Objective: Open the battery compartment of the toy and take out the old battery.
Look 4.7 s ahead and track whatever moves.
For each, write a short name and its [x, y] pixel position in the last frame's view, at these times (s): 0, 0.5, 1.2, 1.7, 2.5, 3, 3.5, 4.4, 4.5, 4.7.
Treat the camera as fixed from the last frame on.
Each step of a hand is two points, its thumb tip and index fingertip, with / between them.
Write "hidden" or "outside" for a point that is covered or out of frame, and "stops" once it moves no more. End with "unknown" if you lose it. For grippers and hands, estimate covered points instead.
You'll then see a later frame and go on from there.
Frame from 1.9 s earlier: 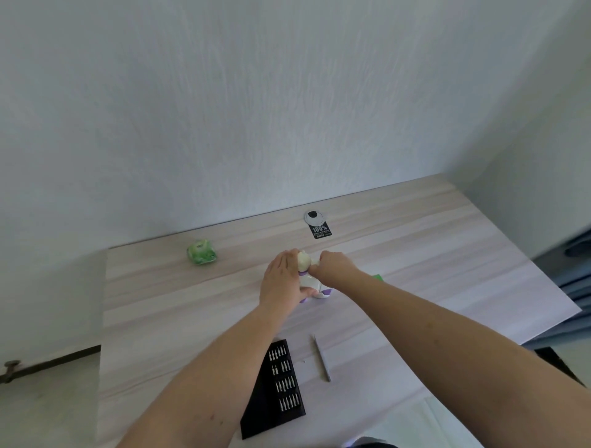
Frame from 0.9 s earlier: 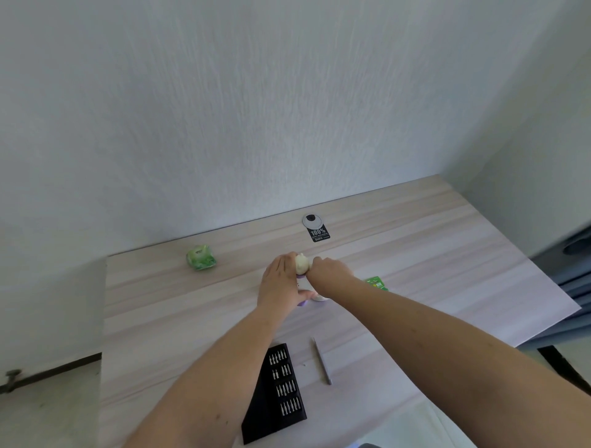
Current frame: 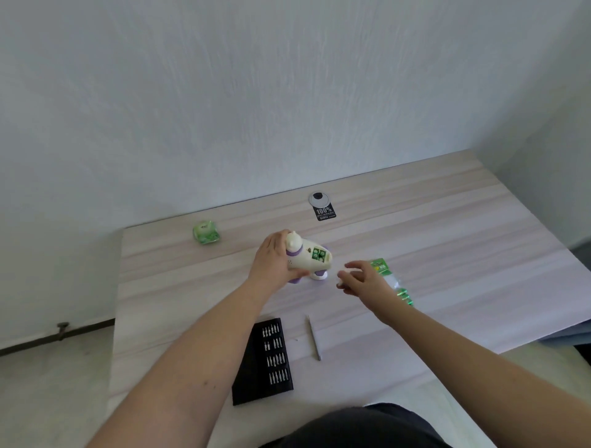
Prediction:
white and purple toy: [306, 256] [308, 255] [308, 252] [309, 252] [292, 263] [292, 267] [300, 250] [349, 239] [351, 240] [355, 239]
white and purple battery cover: [343, 283] [352, 323] [357, 331] stops
bunch of green and gold batteries: [319, 255] [319, 255] [319, 255] [319, 255] [314, 261] [314, 262] [323, 253] [336, 265] stops
left hand: [307, 275]/[288, 234] [308, 272]/[285, 235] [310, 271]/[286, 235] [310, 273]/[288, 237] [281, 283]/[271, 251] [280, 292]/[272, 252] [297, 263]/[283, 225] [355, 245]/[340, 213] [358, 245]/[342, 214] [363, 243]/[347, 211]
right hand: [339, 272]/[343, 269] [343, 331]/[344, 312] [359, 341]/[359, 317] [367, 298]/[363, 296] [326, 262]/[314, 255] [324, 262]/[314, 256] [335, 243]/[319, 252] [339, 247]/[327, 248] stops

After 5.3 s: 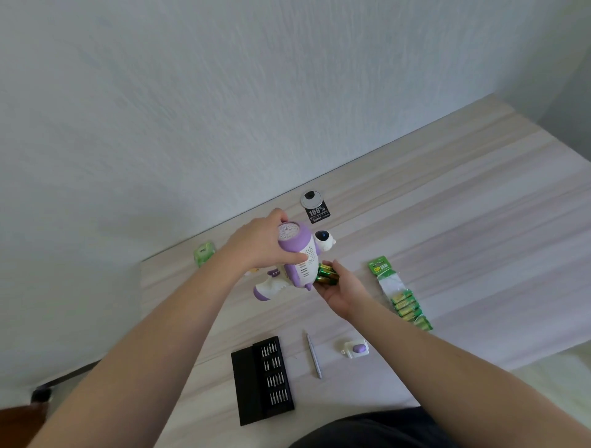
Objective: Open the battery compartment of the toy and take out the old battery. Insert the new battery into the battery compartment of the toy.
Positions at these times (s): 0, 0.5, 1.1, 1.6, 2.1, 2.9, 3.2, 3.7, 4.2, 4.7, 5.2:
white and purple toy: [300, 256] [281, 266] [276, 273] [278, 274] [279, 271] [268, 276] stops
bunch of green and gold batteries: [327, 274] [336, 274] [328, 291] [329, 301] [321, 304] [349, 319] [336, 298] [331, 300] [331, 296] [338, 300] [344, 299]
left hand: [305, 258]/[288, 224] [275, 276]/[261, 240] [263, 298]/[260, 255] [266, 291]/[272, 247] [267, 284]/[273, 295] [251, 276]/[258, 282] [241, 297]/[257, 305] [309, 335]/[309, 332] [331, 320]/[319, 290] [341, 315]/[330, 283] [344, 316]/[339, 284]
right hand: [331, 262]/[321, 266] [335, 264]/[335, 265] [318, 260]/[313, 278] [316, 273]/[310, 286] [313, 273]/[307, 289] [340, 298]/[336, 302] [328, 303]/[336, 299] [322, 307]/[334, 299] [325, 298]/[340, 291] [341, 283]/[346, 281] [363, 296]/[359, 280]

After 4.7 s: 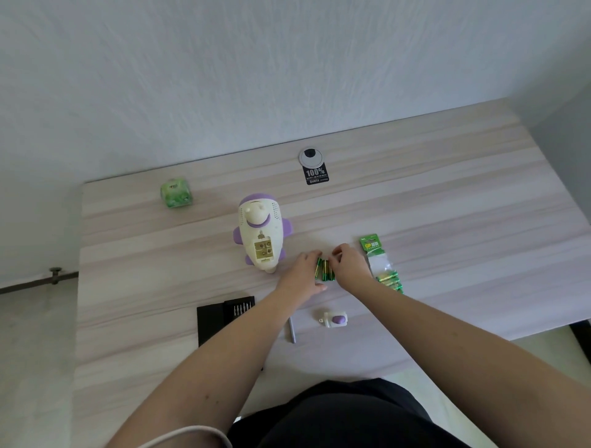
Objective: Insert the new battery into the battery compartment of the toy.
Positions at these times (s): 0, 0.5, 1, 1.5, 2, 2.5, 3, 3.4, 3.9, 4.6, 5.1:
green and gold AA battery: hidden hidden hidden hidden hidden hidden hidden [391, 291] [400, 285] [403, 286] [414, 276]
left hand: [325, 285]/[318, 251] [328, 286]/[327, 254] [327, 287]/[324, 261] [325, 273]/[322, 275] [350, 298]/[348, 300] [384, 295]/[380, 280] [393, 301]/[378, 264] [392, 302]/[379, 262] [393, 303]/[379, 263] [393, 304]/[378, 263] [412, 287]/[402, 265]
right hand: [331, 253]/[335, 252] [350, 269]/[348, 254] [349, 275]/[341, 262] [387, 254]/[382, 260] [419, 290]/[412, 286] [408, 275]/[400, 267] [398, 292]/[394, 268] [397, 290]/[389, 265] [407, 275]/[396, 262] [413, 290]/[409, 280] [422, 284]/[419, 280]

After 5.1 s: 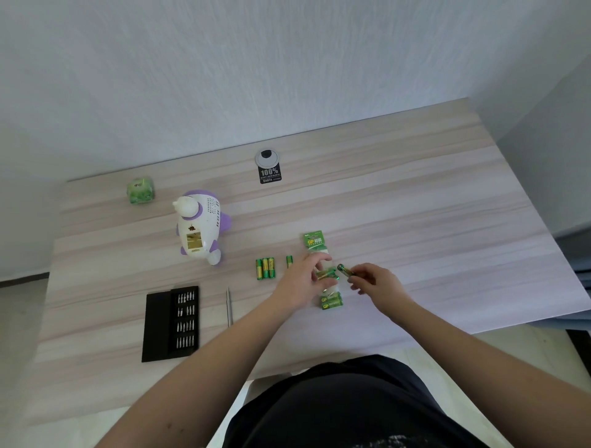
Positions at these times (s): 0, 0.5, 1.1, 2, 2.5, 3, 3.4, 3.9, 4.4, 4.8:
green and gold AA battery: [344, 271] [308, 266] [290, 273] [276, 249] [173, 262] [146, 287] [143, 262] [166, 250] [164, 237] [169, 235]
green and gold AA battery: [328, 283] [328, 283] [332, 284] [303, 246] [189, 255] [151, 262] [164, 257] [182, 250] [180, 250] [190, 244]
left hand: [336, 280]/[331, 259] [323, 270]/[318, 267] [299, 279]/[291, 274] [284, 254]/[284, 248] [181, 264]/[180, 251] [152, 263]/[143, 245] [138, 245]/[153, 253] [157, 239]/[173, 244] [169, 243]/[166, 231] [174, 239]/[170, 229]
right hand: [352, 279]/[349, 275] [350, 276]/[343, 273] [342, 282]/[339, 276] [317, 256]/[307, 245] [220, 261]/[208, 251] [180, 269]/[175, 258] [189, 265]/[181, 257] [198, 256]/[189, 251] [200, 242]/[186, 245] [193, 239]/[195, 241]

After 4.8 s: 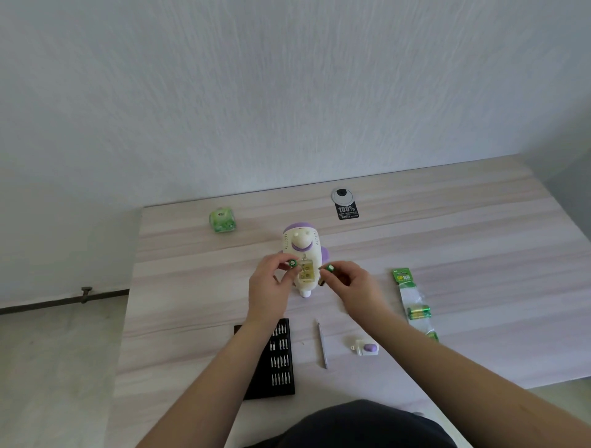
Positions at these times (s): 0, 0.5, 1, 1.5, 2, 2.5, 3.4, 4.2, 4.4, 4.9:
green and gold AA battery: [326, 274] [315, 263] [310, 266] stops
green and gold AA battery: [420, 315] [420, 315] [420, 315] [420, 315] [420, 315] [420, 315] [420, 315] [421, 313] [434, 312] [437, 310]
green and gold AA battery: [419, 309] [419, 309] [419, 309] [419, 309] [419, 309] [419, 309] [419, 309] [422, 307] [435, 306] [434, 304]
left hand: [297, 269]/[296, 258] [299, 272]/[302, 259] [300, 273]/[302, 261] [301, 276]/[300, 258] [291, 286]/[296, 269] [299, 294]/[300, 272] [410, 321]/[408, 317] [424, 327]/[407, 292] [424, 328]/[406, 293] [424, 320]/[408, 291]
right hand: [323, 270]/[321, 272] [315, 269]/[315, 261] [309, 270]/[309, 264] [311, 272]/[310, 263] [317, 289]/[313, 272] [341, 294]/[335, 277] [443, 316]/[433, 305] [425, 312]/[426, 302] [439, 311]/[439, 300] [453, 316]/[442, 301]

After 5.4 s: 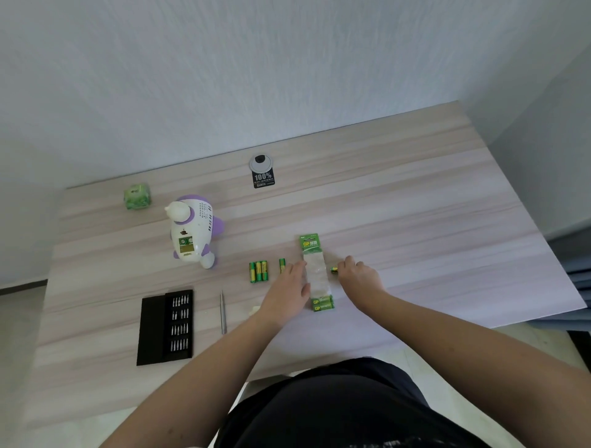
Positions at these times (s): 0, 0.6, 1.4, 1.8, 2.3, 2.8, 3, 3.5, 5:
green and gold AA battery: [322, 268] [296, 259] [140, 270] [137, 265] [151, 270] [166, 251] [166, 244] [179, 246] [188, 250]
green and gold AA battery: [335, 270] [310, 262] [167, 266] [163, 261] [173, 256] [177, 246] [179, 245] [181, 244] [189, 247]
left hand: [307, 282]/[304, 259] [300, 263]/[302, 254] [139, 276]/[144, 263] [141, 271]/[140, 260] [150, 258]/[144, 244] [166, 257]/[166, 245] [171, 251]/[169, 243] [180, 253]/[180, 239] [179, 255]/[158, 213]
right hand: [365, 301]/[357, 282] [306, 271]/[308, 266] [166, 275]/[163, 265] [160, 270]/[176, 255] [175, 262]/[183, 254] [184, 250]/[184, 241] [185, 252]/[183, 242] [187, 251]/[186, 240] [198, 238]/[202, 221]

